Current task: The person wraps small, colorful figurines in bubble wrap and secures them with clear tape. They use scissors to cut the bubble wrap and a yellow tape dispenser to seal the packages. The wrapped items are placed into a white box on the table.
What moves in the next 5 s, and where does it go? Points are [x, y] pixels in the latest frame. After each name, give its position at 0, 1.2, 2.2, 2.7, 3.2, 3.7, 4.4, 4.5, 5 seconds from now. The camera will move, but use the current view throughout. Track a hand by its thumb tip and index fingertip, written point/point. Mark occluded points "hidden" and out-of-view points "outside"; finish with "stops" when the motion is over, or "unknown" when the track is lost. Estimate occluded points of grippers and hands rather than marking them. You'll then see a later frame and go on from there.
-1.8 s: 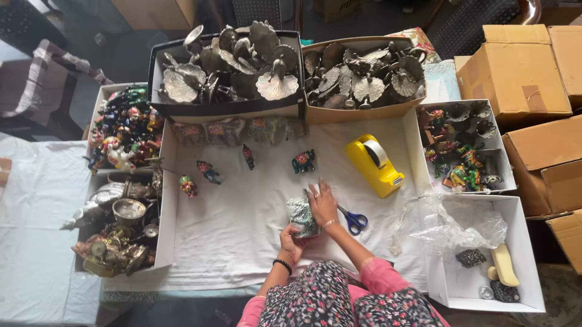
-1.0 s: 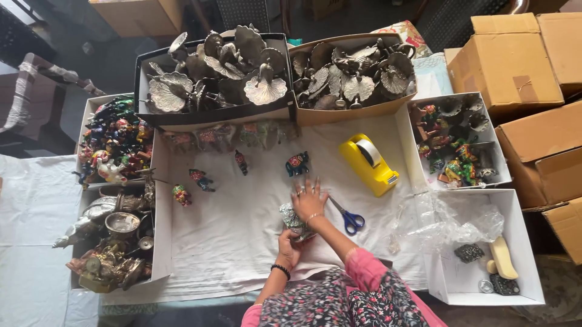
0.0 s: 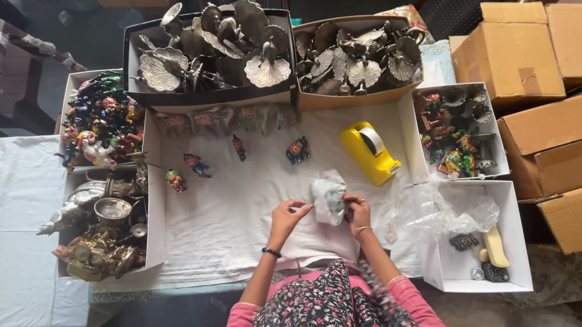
green figurine wrapped in plastic: [331, 202] [320, 204] [312, 202] [301, 208] [292, 209] [301, 202] [296, 198] [295, 171] [314, 118]
white tissue: [325, 189] [326, 182] [323, 183] [321, 195] [291, 184] [317, 215] [318, 216] [309, 214] hidden
left hand: [310, 207]/[303, 204] [316, 199]/[313, 197] [304, 206]/[298, 198] [304, 218]/[287, 207] [297, 221]/[294, 214] [312, 219]/[282, 188] [283, 213]/[286, 210] [288, 191]/[282, 188] [305, 130]/[302, 124]
right hand: [348, 205]/[342, 199] [322, 200]/[320, 199] [313, 209]/[316, 207] [333, 209]/[330, 193] [296, 188]/[293, 177] [328, 232]/[321, 218] [324, 228]/[317, 215] [323, 229]/[313, 215] [326, 217]/[317, 208]

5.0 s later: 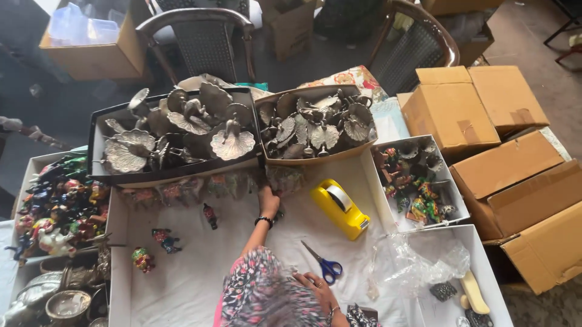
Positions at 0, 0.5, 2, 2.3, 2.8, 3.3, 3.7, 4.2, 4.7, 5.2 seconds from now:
white tissue: hidden hidden [289, 277] [309, 268] [327, 229] stops
blue painted elephant figurine: [278, 215] [277, 216] [195, 229] [202, 228] [199, 229] stops
large clear plastic sheet: [405, 261] [405, 261] [405, 261] [405, 261] [421, 267] [413, 248] [445, 257] [334, 224] [262, 295] [275, 279]
small crumpled clear plastic sheet: [449, 259] [449, 259] [449, 259] [449, 259] [466, 266] [458, 252] [542, 248] [506, 259] [440, 262] [440, 262]
small ornate metal box: [443, 291] [443, 291] [443, 291] [443, 291] [443, 291] [443, 291] [443, 291] [443, 291] [460, 304] [433, 312]
left hand: [277, 190]/[273, 185] [283, 220]/[273, 211] [191, 228]/[198, 224] [201, 225]/[203, 223] [215, 228]/[217, 215] [426, 301]/[422, 266] [428, 282]/[429, 280] [311, 241]/[313, 239] [288, 277]/[281, 276] [294, 271]/[287, 266]
right hand: [302, 283]/[293, 274] [307, 296]/[303, 279] [305, 299]/[293, 283] [313, 277]/[307, 269] [440, 278]/[451, 271] [458, 271]/[465, 262] [570, 276]/outside [550, 277]/[546, 261] [458, 317]/[472, 285] [450, 297]/[456, 284]

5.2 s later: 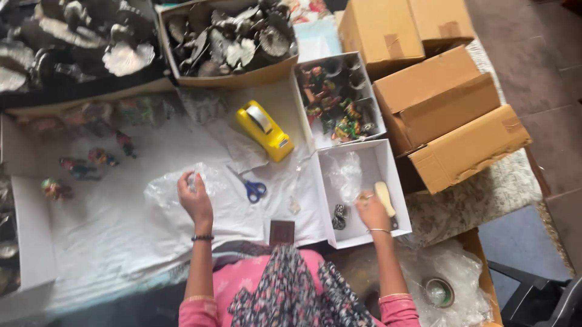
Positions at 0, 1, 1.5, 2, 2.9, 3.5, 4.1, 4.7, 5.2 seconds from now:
blue-handled scissors: [250, 187] [250, 187] [250, 187] [250, 187] [250, 187] [250, 187] [250, 187] [247, 190] [243, 209]
large clear plastic sheet: [185, 189] [188, 186] [184, 186] [180, 187] [158, 222] [129, 206] [191, 168] [194, 166] [170, 166]
small ornate metal box: [340, 216] [367, 184] [353, 175] [341, 178] stops
left hand: [197, 178]/[191, 174] [195, 198]/[190, 193] [206, 201]/[192, 191] [176, 208]/[172, 214] [160, 214]/[162, 208] [136, 216]/[115, 204] [177, 208]/[187, 192] [191, 202]/[200, 192] [192, 199]/[196, 187]
right hand: [355, 202]/[363, 192] [361, 190]/[374, 177] [350, 181]/[363, 166] [196, 217]/[198, 196] [178, 222]/[181, 213] [132, 214]/[134, 192] [212, 171]/[226, 151] [246, 198]/[246, 183] [236, 219]/[245, 209]

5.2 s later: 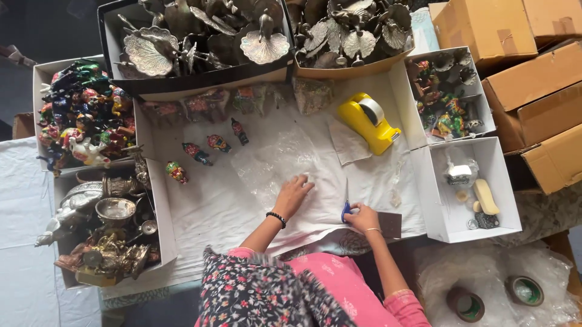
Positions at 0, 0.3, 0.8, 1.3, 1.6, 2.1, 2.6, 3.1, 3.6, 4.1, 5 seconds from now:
blue-handled scissors: [346, 207] [341, 223] [326, 228] [322, 220] [319, 217] [318, 213] [315, 208] [311, 205] [307, 200] [300, 189] [303, 181]
large clear plastic sheet: [277, 163] [282, 169] [285, 171] [286, 170] [286, 168] [285, 169] [285, 170] [288, 171] [285, 168] [284, 166] [292, 159]
left hand: [307, 197]/[313, 185] [312, 206]/[315, 192] [310, 210]/[313, 195] [309, 211]/[319, 194] [309, 212]/[319, 190] [303, 212]/[314, 178] [291, 199]/[307, 174] [293, 196]/[311, 172] [291, 198]/[313, 173] [291, 197]/[317, 172] [292, 168]/[305, 158]
right hand: [346, 217]/[353, 207] [342, 229]/[340, 225] [328, 233]/[323, 234] [321, 225]/[318, 224] [321, 218]/[314, 219] [320, 214]/[315, 216] [317, 212]/[311, 211] [314, 210]/[311, 208] [311, 204]/[309, 205] [301, 191]/[305, 199] [306, 189]/[304, 186]

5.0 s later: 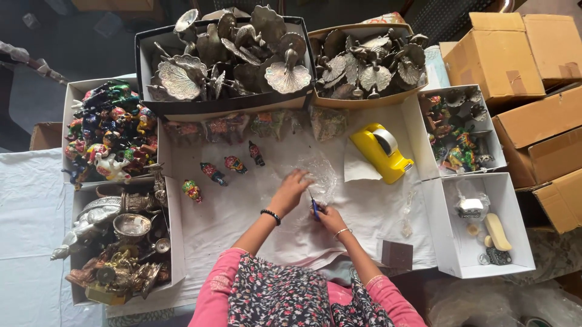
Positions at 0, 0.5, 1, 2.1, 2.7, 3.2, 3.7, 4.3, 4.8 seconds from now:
blue-handled scissors: [315, 205] [322, 212] [316, 225] [396, 217] [393, 221] stops
large clear plastic sheet: [300, 180] [297, 186] [288, 199] [283, 191] [323, 219] [323, 219] [323, 219] [305, 200] [289, 198]
clear plastic offcut: hidden hidden hidden hidden [385, 200] [400, 204] [402, 198] [382, 201] [382, 201]
left hand: [300, 190]/[313, 180] [305, 190]/[313, 177] [300, 213]/[313, 188] [299, 231]/[307, 190] [327, 240]/[347, 225] [392, 222]/[401, 221] [365, 232]/[380, 222] [286, 175]/[279, 173] [273, 202]/[249, 199]
right hand: [313, 210]/[310, 207] [324, 226]/[321, 218] [323, 236]/[316, 233] [385, 216]/[390, 214] [375, 202]/[382, 195] [406, 218]/[418, 218] [416, 201]/[426, 203] [332, 197]/[329, 193] [304, 211]/[307, 203]

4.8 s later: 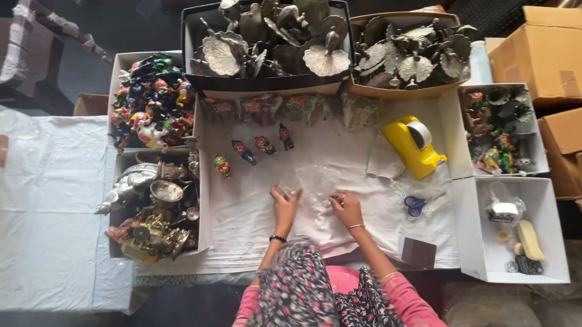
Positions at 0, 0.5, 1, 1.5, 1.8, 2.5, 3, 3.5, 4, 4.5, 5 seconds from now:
blue painted horse figurine: [243, 152] [243, 152] [243, 152] [243, 152] [243, 152] [243, 152] [243, 152] [246, 152] [324, 195] [318, 191] [318, 185]
large clear plastic sheet: [314, 186] [303, 184] [294, 187] [317, 193] [327, 194] [328, 183] [330, 192] [330, 192] [330, 192] [330, 192] [333, 185]
left hand: [297, 189]/[274, 184] [306, 196]/[301, 187] [299, 195]/[299, 182] [282, 199]/[285, 184] [307, 210]/[305, 190] [329, 213]/[318, 204] [299, 209]/[288, 211] [246, 159]/[239, 153] [307, 181]/[309, 178] [306, 174]/[308, 171] [306, 190]/[305, 177]
right hand: [328, 201]/[331, 194] [319, 191]/[322, 188] [300, 204]/[303, 181] [347, 182]/[354, 183] [350, 171]/[356, 167] [339, 172]/[355, 158] [315, 216]/[321, 178] [313, 218]/[321, 179] [321, 213]/[327, 180] [316, 219]/[335, 178] [328, 214]/[327, 204]

